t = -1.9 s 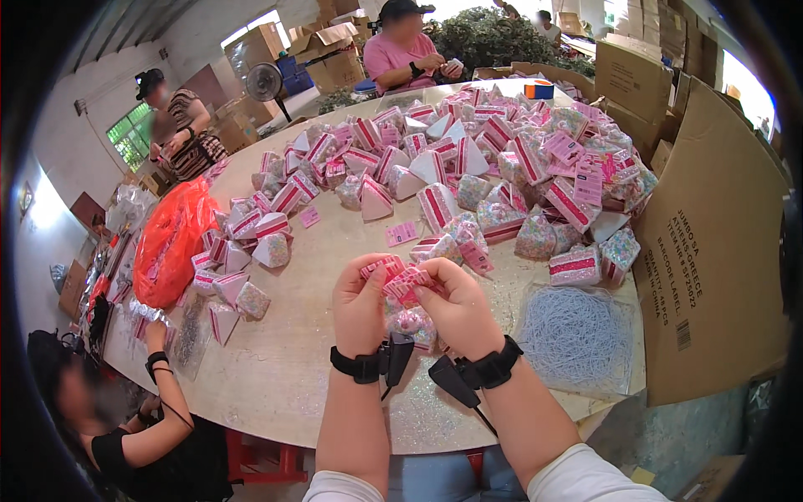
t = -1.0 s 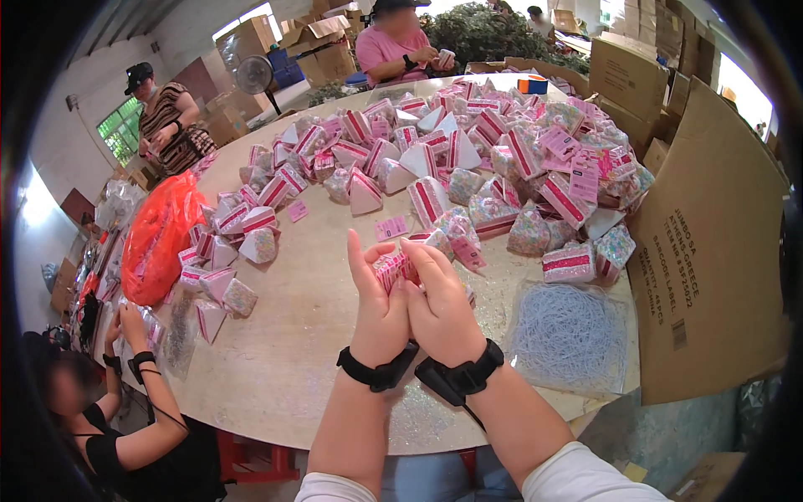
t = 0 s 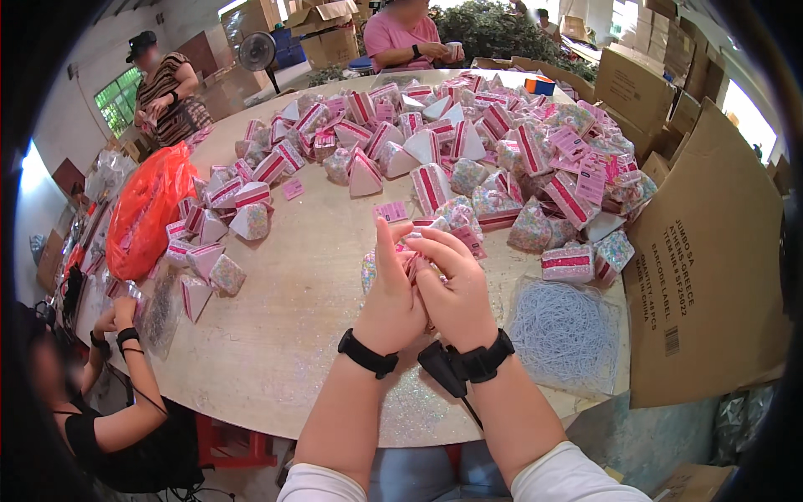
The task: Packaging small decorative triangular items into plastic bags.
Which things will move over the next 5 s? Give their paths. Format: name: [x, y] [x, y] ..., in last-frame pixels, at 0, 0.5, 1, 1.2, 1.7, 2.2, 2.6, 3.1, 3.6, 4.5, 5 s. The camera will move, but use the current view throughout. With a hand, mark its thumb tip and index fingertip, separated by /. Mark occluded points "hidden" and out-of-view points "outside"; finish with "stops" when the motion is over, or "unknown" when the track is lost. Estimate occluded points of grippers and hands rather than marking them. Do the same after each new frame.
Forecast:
bunch of tagged cake-slice ornaments: [401, 267] [402, 268] [417, 269] [399, 269] [406, 268] [408, 282] [416, 290] [359, 309] [318, 275] [313, 275] [295, 275]
pair of tagged cake-slice ornaments: [448, 222] [448, 222] [448, 222] [448, 222] [448, 222] [448, 222] [448, 222] [448, 222] [448, 222] [438, 238] [426, 344]
left hand: [428, 276]/[369, 217] [433, 276]/[356, 220] [430, 284]/[389, 218] [429, 278]/[422, 242] [431, 279]/[425, 246] [421, 281]/[427, 269] [417, 282]/[421, 276] [335, 270]/[337, 266] [269, 256]/[285, 257] [270, 257]/[286, 256] [244, 267]/[259, 261]
right hand: [416, 266]/[413, 243] [411, 271]/[411, 250] [412, 274]/[414, 252] [413, 272]/[415, 251] [409, 275]/[414, 248] [425, 279]/[411, 258] [430, 273]/[422, 258] [396, 300]/[380, 285] [392, 313]/[385, 305] [461, 257]/[454, 246] [384, 292]/[394, 292]

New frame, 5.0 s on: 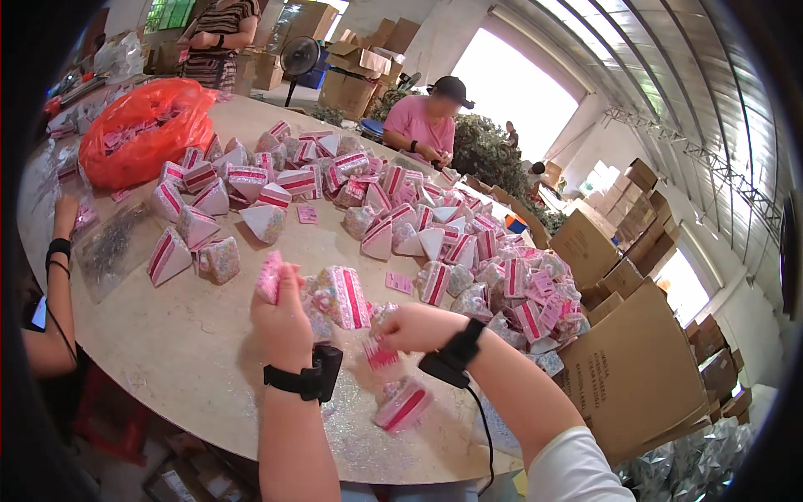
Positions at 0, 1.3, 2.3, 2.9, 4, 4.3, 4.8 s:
bunch of tagged cake-slice ornaments: [329, 301] [333, 311] [339, 313] [342, 318] [353, 324] [362, 331] [374, 337]
pair of tagged cake-slice ornaments: [403, 399] [379, 384] [374, 361] [375, 364] [363, 380] [363, 380] [370, 387]
pink paper tag: [400, 282] [400, 282] [391, 280] [399, 285] [392, 285] [393, 299] [392, 303]
left hand: [282, 268]/[289, 269] [366, 304]/[346, 292] [361, 305]/[353, 295] [367, 311]/[357, 298] [372, 318]/[365, 307] [365, 317]/[358, 308] [372, 320]/[366, 316]
right hand: [390, 346]/[392, 349] [413, 341]/[400, 330] [389, 288]/[399, 280] [406, 286]/[403, 269] [395, 308]/[395, 297] [402, 318]/[402, 307] [409, 321]/[409, 313]

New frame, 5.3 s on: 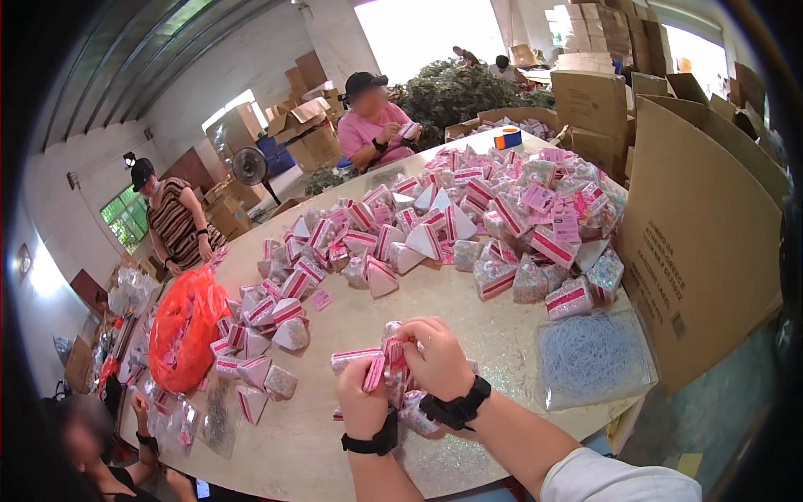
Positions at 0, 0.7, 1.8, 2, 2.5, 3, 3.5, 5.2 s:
bunch of tagged cake-slice ornaments: [386, 379] [390, 379] [392, 382] [393, 383] [395, 376] [395, 377] [399, 386] [418, 378]
left hand: [380, 366]/[377, 360] [399, 371]/[393, 365] [397, 370]/[389, 367] [405, 374]/[384, 367] [379, 389]/[388, 361] [409, 380]/[406, 365] [416, 386]/[416, 372] [394, 363]/[398, 360]
right hand: [408, 342]/[404, 335] [401, 347]/[397, 339] [410, 346]/[399, 339] [415, 346]/[403, 342] [392, 374]/[383, 366] [391, 368]/[382, 356] [402, 376]/[397, 364] [441, 377]/[418, 359]

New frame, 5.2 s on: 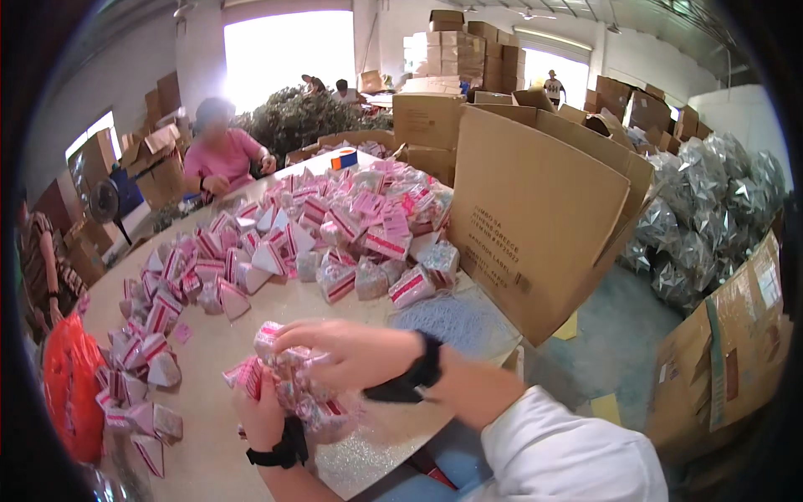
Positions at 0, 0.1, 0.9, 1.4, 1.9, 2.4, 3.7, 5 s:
thin white string: hidden hidden [418, 308] [453, 244] [449, 287] [299, 394] [308, 378] [304, 368]
left hand: [263, 372]/[265, 369] [269, 369]/[271, 369] [277, 372]/[278, 368] [298, 358]/[292, 357] [301, 354]/[296, 355] [276, 358]/[271, 355] [307, 388]/[305, 375] [310, 392]/[308, 377]
right hand: [307, 367]/[281, 355] [389, 348]/[373, 340] [431, 304]/[426, 301] [457, 219]/[451, 214] [450, 235]/[452, 244] [279, 371]/[286, 384] [307, 358]/[317, 362] [305, 359]/[309, 361]

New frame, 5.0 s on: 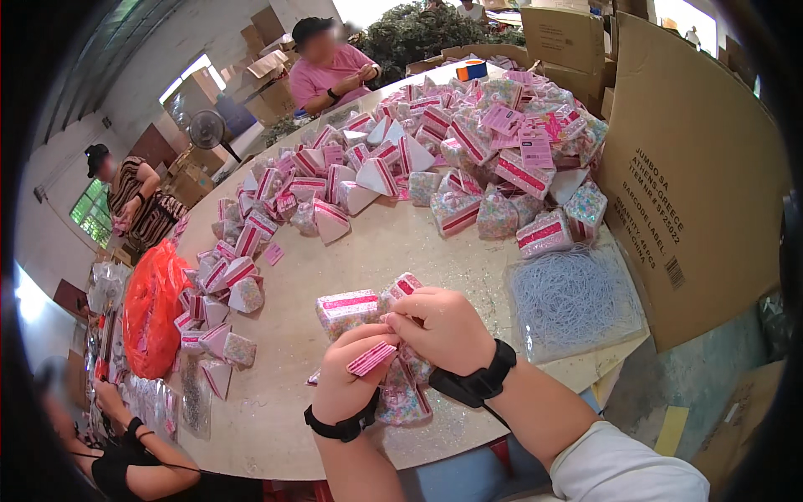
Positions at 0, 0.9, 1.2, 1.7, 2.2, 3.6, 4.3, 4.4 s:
thin white string: [391, 326] [401, 330] [400, 309] [407, 299] [384, 339] [371, 367] hidden hidden
left hand: [392, 353]/[395, 336] [387, 352]/[392, 335] [389, 353]/[394, 337] [391, 355]/[395, 339] [372, 344]/[373, 331] [362, 363]/[354, 314] [357, 358]/[351, 341] [359, 355]/[351, 344]
right hand: [394, 316]/[400, 318] [437, 293]/[400, 264] [426, 280]/[402, 273] [431, 267]/[418, 267] [397, 337]/[374, 309] [385, 347]/[374, 332] [380, 359]/[367, 343] [380, 357]/[367, 341]

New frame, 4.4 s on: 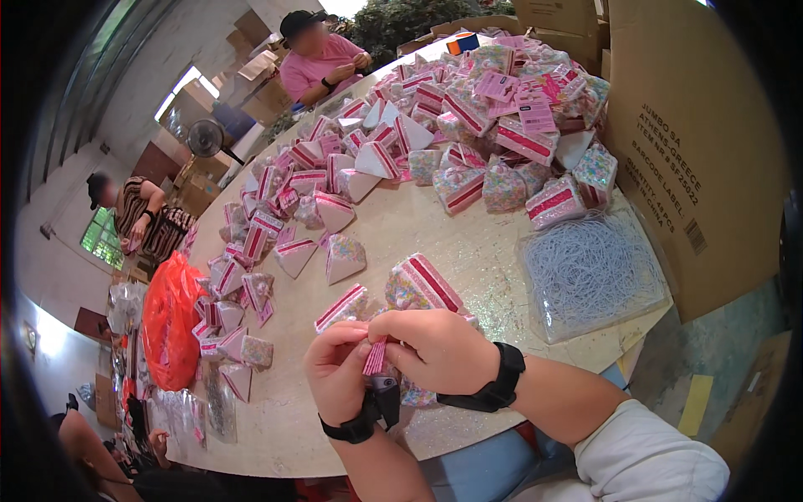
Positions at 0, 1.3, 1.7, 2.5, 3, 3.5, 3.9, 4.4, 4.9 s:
bunch of tagged cake-slice ornaments: [395, 333] [416, 325] [424, 324] [406, 342] [412, 349] [411, 346] [413, 346] [417, 345] [402, 341]
thin white string: hidden hidden hidden [347, 345] [389, 355] [408, 353] [422, 321] [420, 324] [386, 358]
left hand: [369, 347]/[360, 335] [381, 380]/[365, 376] [383, 356]/[368, 333] [340, 351]/[339, 353] [388, 368]/[383, 366] [410, 368]/[407, 356] [420, 379]/[424, 370] [406, 376]/[405, 367] [387, 378]/[382, 368]
right hand: [390, 347]/[375, 332] [387, 379]/[387, 370] [389, 350]/[386, 345] [390, 348]/[371, 328] [392, 343]/[378, 337] [418, 345]/[394, 339] [445, 279]/[434, 278] [436, 274]/[429, 276] [388, 367]/[386, 357]

